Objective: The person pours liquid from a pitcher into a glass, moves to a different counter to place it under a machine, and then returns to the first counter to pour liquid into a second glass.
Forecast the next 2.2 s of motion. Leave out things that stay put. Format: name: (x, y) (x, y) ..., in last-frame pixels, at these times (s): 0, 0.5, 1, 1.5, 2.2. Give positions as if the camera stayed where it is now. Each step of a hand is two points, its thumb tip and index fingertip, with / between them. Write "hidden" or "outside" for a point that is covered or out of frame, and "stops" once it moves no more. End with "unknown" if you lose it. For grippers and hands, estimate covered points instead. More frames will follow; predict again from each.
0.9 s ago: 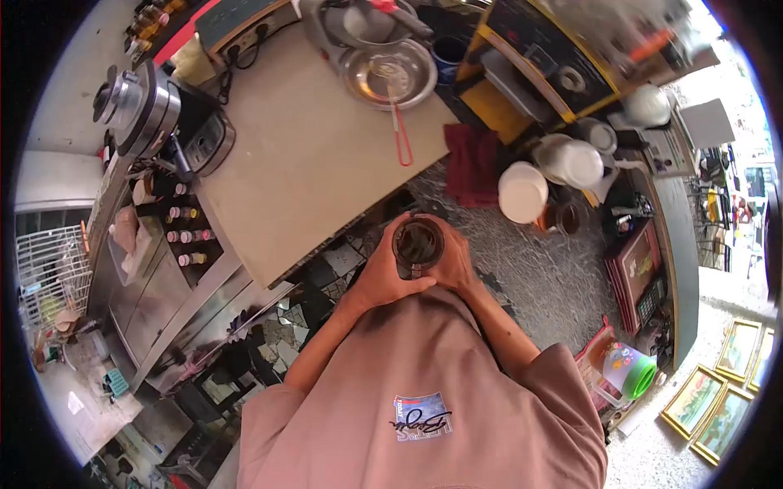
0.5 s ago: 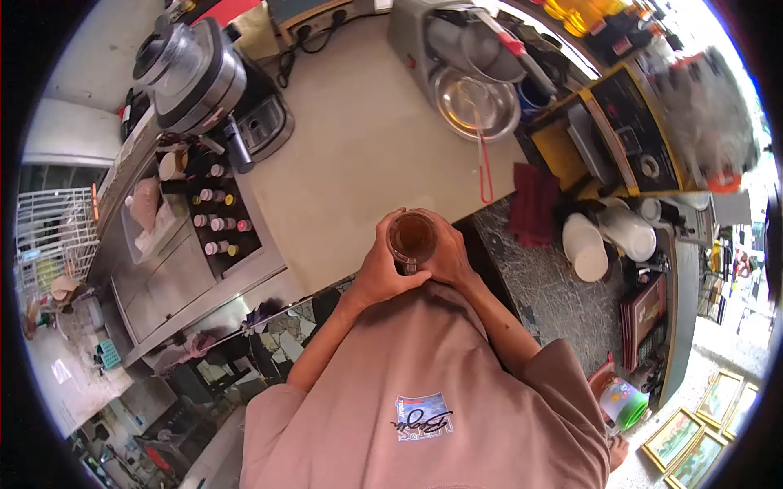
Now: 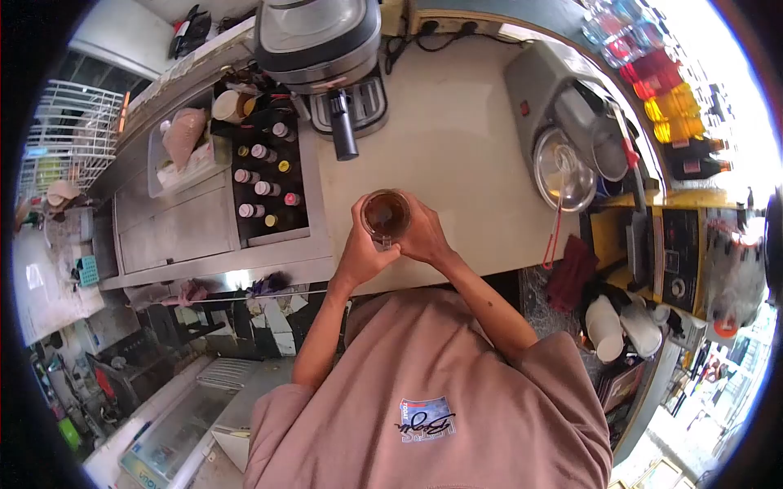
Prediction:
glass mug of brown liquid: (385, 216) (342, 179) (336, 170) stops
left hand: (399, 245)/(375, 194) (352, 202)/(326, 157) (345, 196)/(327, 149) (339, 196)/(322, 146) (328, 194)/(323, 150)
right hand: (383, 232)/(390, 193) (344, 201)/(348, 164) (341, 190)/(343, 157) (340, 190)/(349, 152) (344, 190)/(357, 152)

